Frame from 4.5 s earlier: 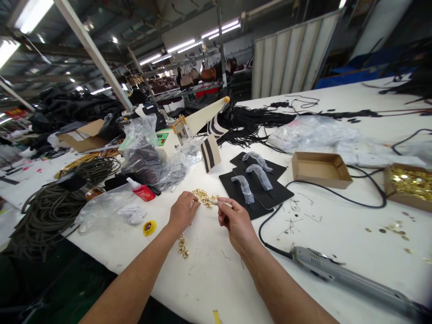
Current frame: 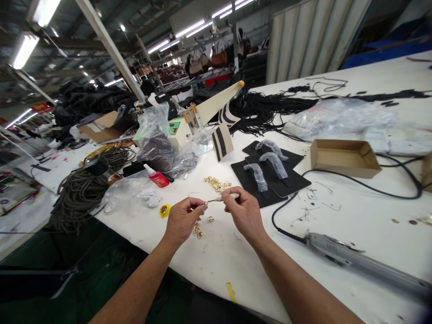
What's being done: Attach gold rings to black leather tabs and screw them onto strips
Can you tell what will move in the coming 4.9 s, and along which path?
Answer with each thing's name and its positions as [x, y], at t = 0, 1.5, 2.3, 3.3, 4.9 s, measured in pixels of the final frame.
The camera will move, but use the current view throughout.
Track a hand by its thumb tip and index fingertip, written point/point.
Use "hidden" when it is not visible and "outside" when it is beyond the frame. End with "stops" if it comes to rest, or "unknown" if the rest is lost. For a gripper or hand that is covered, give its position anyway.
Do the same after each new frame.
small slim screwdriver: [222, 198] [216, 202] [214, 200] [167, 199] [164, 200]
small gold ring: [205, 203] [200, 207] [192, 226] hidden hidden
left hand: [206, 206]/[204, 206] [202, 211]/[200, 211] [189, 233]/[191, 228] [189, 241]/[190, 247] outside/[204, 323]
right hand: [223, 194]/[222, 198] [214, 201]/[211, 200] [212, 205]/[215, 200] [168, 201]/[171, 191] outside

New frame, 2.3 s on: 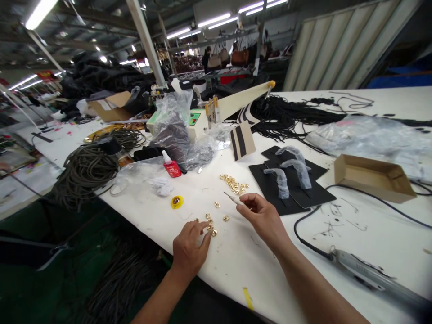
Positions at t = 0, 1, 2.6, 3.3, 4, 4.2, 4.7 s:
small slim screwdriver: [235, 201] [181, 191] stops
small gold ring: [226, 218] [226, 218] [226, 218] [226, 218] [220, 266] outside outside
left hand: [207, 231]/[209, 226] [208, 239]/[206, 246] outside outside/[190, 303] outside/[185, 303] outside/[193, 315] outside
right hand: [239, 206]/[240, 201] [185, 193]/[188, 183] outside [227, 232]/[224, 223] [215, 284]/[219, 281] outside outside

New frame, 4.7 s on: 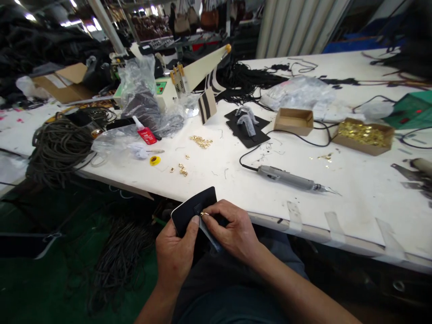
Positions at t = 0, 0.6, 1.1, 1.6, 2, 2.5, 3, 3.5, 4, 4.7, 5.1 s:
small gold ring: [203, 214] [225, 218] [231, 219] hidden hidden hidden hidden hidden hidden hidden hidden
black and beige leather panel with strips: [198, 225] [218, 221] [225, 224] [237, 236] [247, 257] [256, 239] [251, 235] [252, 226] [244, 225] [256, 220] [255, 219]
left hand: [197, 217]/[191, 209] [219, 225]/[214, 216] [226, 233]/[229, 226] [243, 249]/[233, 221] [233, 231]/[238, 216] [254, 208]/[246, 202] [254, 195]/[251, 192] [251, 194]/[251, 191] [254, 196]/[258, 192] stops
right hand: [206, 215]/[203, 219] [228, 221]/[226, 227] [232, 221]/[234, 226] [229, 255]/[230, 226] [246, 213]/[250, 229] [259, 201]/[257, 210] [260, 195]/[265, 200] [260, 195]/[263, 197] [261, 197]/[263, 198] [347, 175]/[342, 173] [339, 172]/[337, 173]

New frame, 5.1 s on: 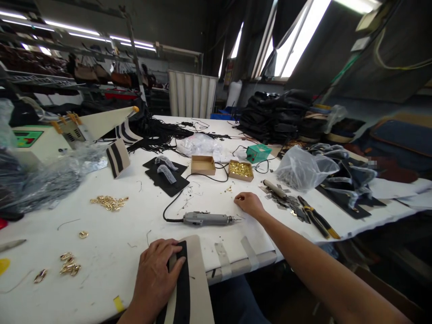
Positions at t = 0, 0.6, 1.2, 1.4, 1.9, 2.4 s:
black and beige leather panel with strips: [186, 288] [184, 302] [185, 305] [185, 309] [184, 304] [182, 300]
right hand: [236, 200]/[236, 200] [235, 197]/[236, 199] [179, 251]/[178, 256] [180, 251]/[179, 255] [178, 250]/[183, 249] [180, 252]/[182, 254]

